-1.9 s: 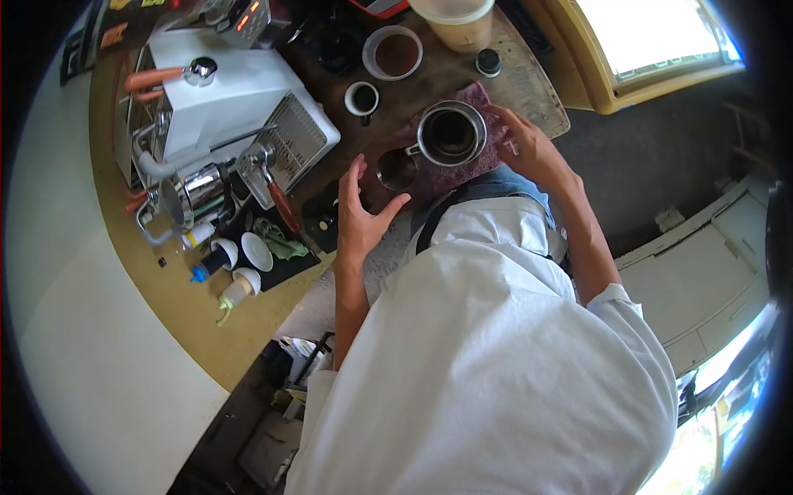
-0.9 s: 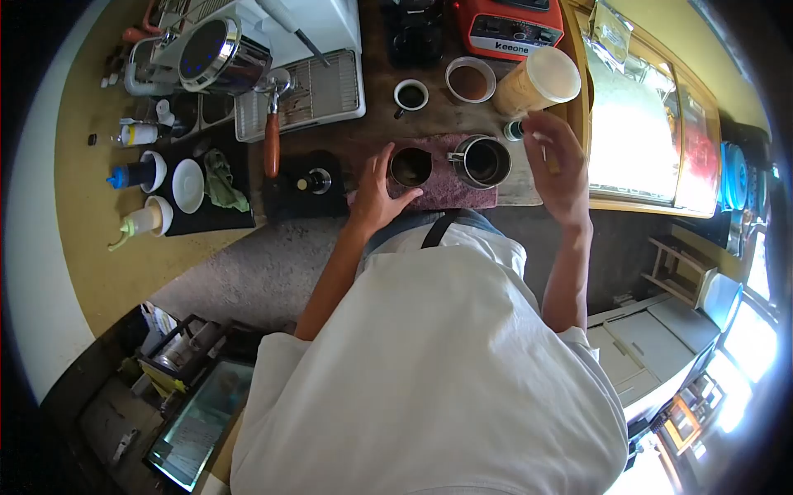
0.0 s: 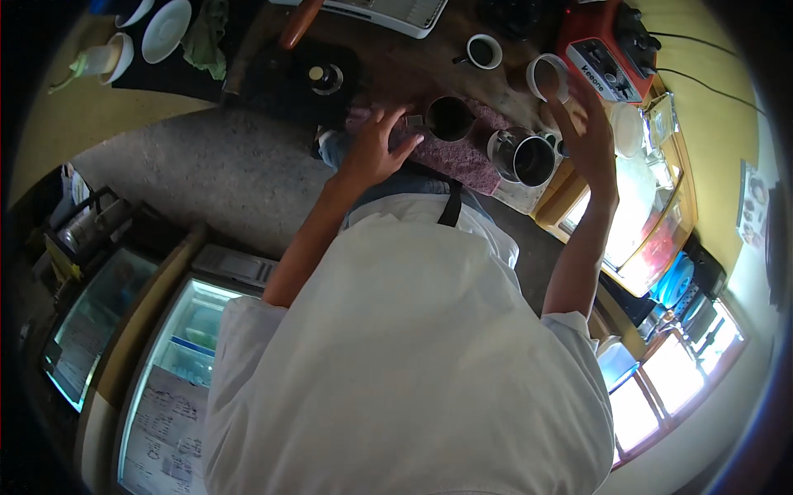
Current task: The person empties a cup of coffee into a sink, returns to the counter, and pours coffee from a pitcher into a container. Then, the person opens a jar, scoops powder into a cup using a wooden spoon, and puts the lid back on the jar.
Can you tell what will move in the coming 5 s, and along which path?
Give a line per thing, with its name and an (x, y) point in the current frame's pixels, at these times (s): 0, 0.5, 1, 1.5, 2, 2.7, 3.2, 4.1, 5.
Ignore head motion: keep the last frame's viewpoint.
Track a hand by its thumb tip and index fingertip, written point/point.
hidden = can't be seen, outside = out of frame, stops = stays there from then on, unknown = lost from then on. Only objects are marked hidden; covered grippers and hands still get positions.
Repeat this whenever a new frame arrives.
steel drip coffee filter with handle: (527, 158) (527, 158) (520, 150) (456, 122) (460, 121) (460, 121) (460, 121) (457, 120) (454, 118)
clear plastic cup: (498, 147) (498, 147) (498, 147) (498, 147) (498, 147) (520, 155) (520, 157) (503, 158) (498, 146)
left hand: (420, 141)/(409, 108) (418, 128)/(411, 110) (414, 121)/(411, 106) (394, 122)/(391, 107) (403, 127)/(398, 107) (413, 148)/(403, 102) (450, 163)/(450, 95) (417, 121)/(423, 106) (382, 104)/(387, 90)
right hand: (545, 108)/(570, 72) (515, 180)/(560, 123) (514, 171)/(568, 112) (457, 149)/(486, 79) (488, 158)/(532, 107) (483, 173)/(530, 151) (487, 160)/(531, 142) (481, 176)/(523, 131) (483, 169)/(523, 112)

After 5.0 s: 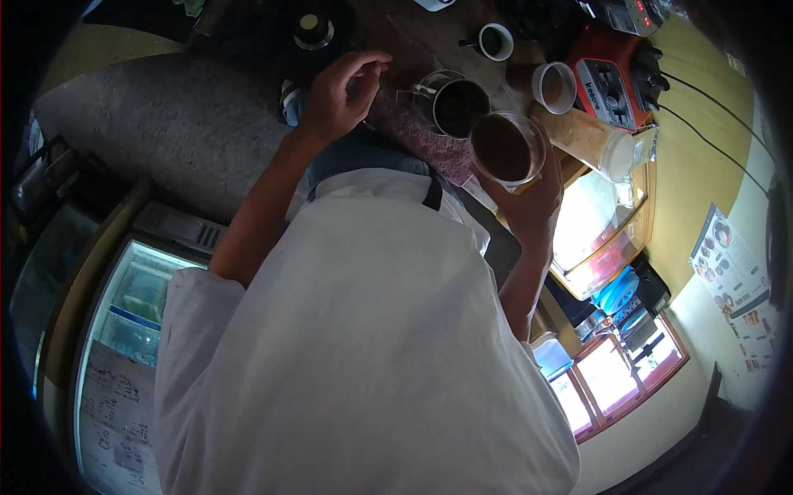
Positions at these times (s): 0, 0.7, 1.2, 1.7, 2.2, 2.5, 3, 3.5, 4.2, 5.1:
clear plastic cup: (507, 148) (509, 149) (508, 147) (506, 145) (512, 144) (511, 146) (512, 147) (513, 148) (496, 145) (582, 202)
left hand: (378, 72)/(387, 58) (378, 75)/(387, 62) (377, 96)/(378, 76) (373, 103)/(377, 80) (364, 112)/(380, 81) (362, 110)/(379, 82) (361, 109)/(377, 85) (361, 111)/(375, 88) (360, 109)/(374, 88) (367, 116)/(376, 98)
right hand: (476, 165)/(534, 118) (476, 168)/(535, 117) (476, 166)/(537, 114) (476, 166)/(540, 113) (479, 161)/(539, 108) (478, 162)/(542, 110) (479, 162)/(543, 111) (478, 164)/(539, 112) (476, 161)/(542, 103) (495, 163)/(551, 128)

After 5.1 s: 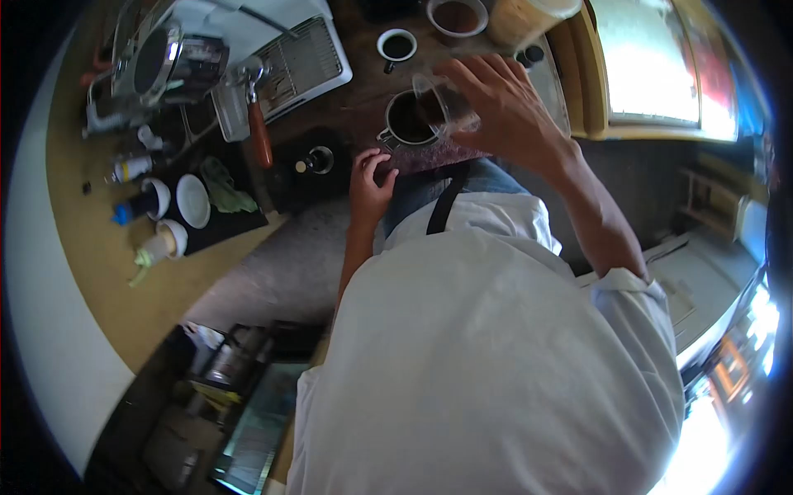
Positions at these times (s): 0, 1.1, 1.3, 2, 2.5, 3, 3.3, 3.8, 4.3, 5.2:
clear plastic cup: (444, 104) (458, 91) (444, 77) (454, 102) (449, 101) (446, 111) (433, 116) (428, 113) (477, 117) (475, 123)
left hand: (396, 172)/(387, 158) (376, 172)/(371, 137) (373, 164)/(368, 132) (378, 141)/(376, 122) (384, 141)/(389, 136) (385, 143)/(392, 136) (385, 142)/(390, 137) (386, 140)/(393, 138) (387, 133)/(392, 143) (380, 136)/(381, 150)
right hand: (461, 124)/(437, 64) (442, 101)/(427, 69) (427, 83)/(411, 53) (435, 114)/(414, 86) (431, 113)/(407, 92) (449, 125)/(419, 92) (446, 144)/(422, 95) (438, 147)/(437, 85) (452, 148)/(500, 96) (456, 154)/(501, 107)

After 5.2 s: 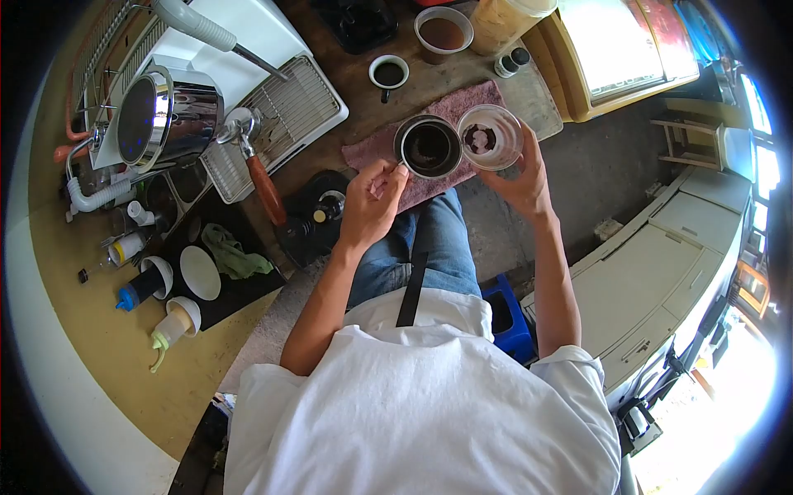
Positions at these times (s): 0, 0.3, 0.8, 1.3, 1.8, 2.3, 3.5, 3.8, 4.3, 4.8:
steel drip coffee filter with handle: (429, 146) (419, 143) (419, 149) (418, 146) (414, 147) (411, 148) (403, 132) (398, 131) (446, 120) (487, 115)
clear plastic cup: (489, 137) (487, 141) (493, 137) (498, 138) (507, 145) (512, 148) (493, 125) (495, 127) (509, 137) (509, 137)
left hand: (404, 168)/(406, 182) (396, 164)/(394, 179) (398, 169)/(394, 182) (402, 165)/(400, 181) (398, 169)/(396, 181) (398, 169)/(396, 177) (382, 153)/(386, 171) (375, 153)/(380, 173) (430, 135)/(435, 153) (482, 130)/(481, 146)
right hand: (478, 171)/(509, 116) (477, 174)/(507, 117) (484, 175)/(522, 114) (488, 177)/(527, 118) (490, 182)/(531, 125) (491, 184)/(538, 133) (477, 154)/(522, 113) (476, 156)/(524, 114) (561, 134)/(580, 130) (530, 181)/(542, 172)

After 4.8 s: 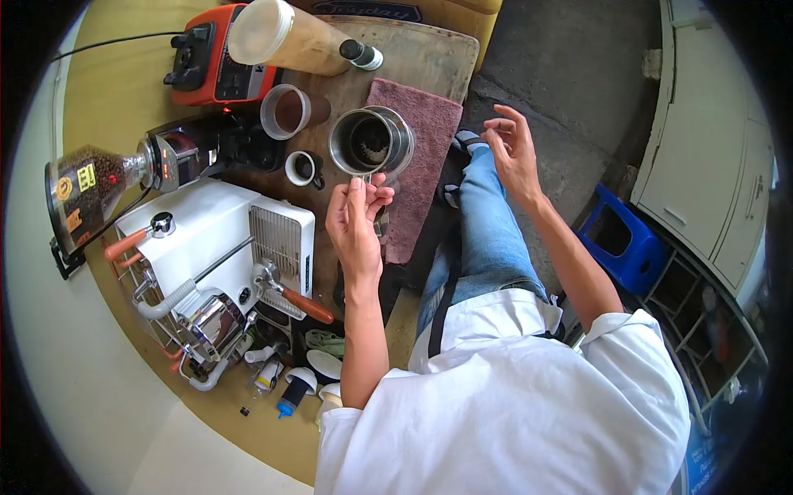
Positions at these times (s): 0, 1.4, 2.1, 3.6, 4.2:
steel pitcher with spout: (360, 213) (360, 213) (332, 244) (313, 202) (317, 193)
left hand: (352, 182)/(371, 189) (358, 225)/(367, 223) (321, 277)/(330, 262) (291, 232)/(294, 243) (292, 221)/(295, 234)
right hand: (488, 132)/(493, 109) (468, 228)/(484, 205) (468, 224)/(483, 206) unknown

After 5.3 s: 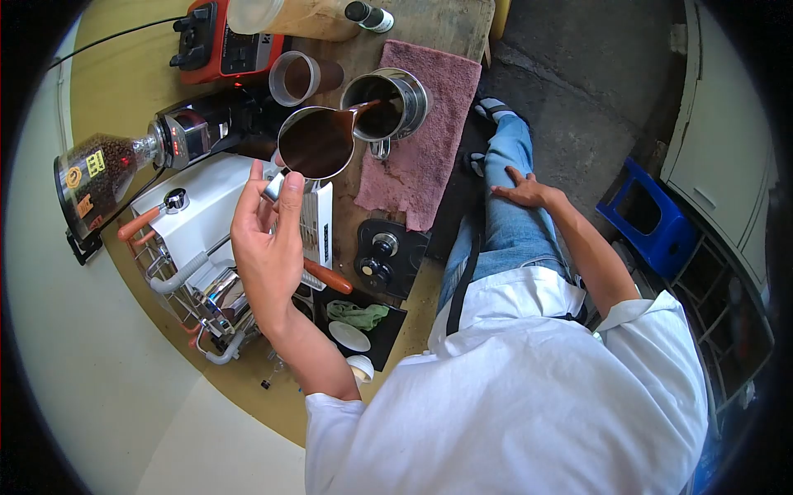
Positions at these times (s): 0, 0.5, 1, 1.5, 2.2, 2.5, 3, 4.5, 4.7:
steel pitcher with spout: (316, 145) (322, 149) (316, 148) (320, 146) (322, 145) (325, 148) (327, 148) (338, 140) (338, 141)
left hand: (293, 175)/(287, 194) (297, 180)/(291, 183) (295, 177)/(283, 176) (299, 171)/(289, 189) (298, 170)/(287, 180) (305, 165)/(290, 191) (310, 163)/(295, 197) (327, 153)/(313, 173) (329, 151)/(313, 176)

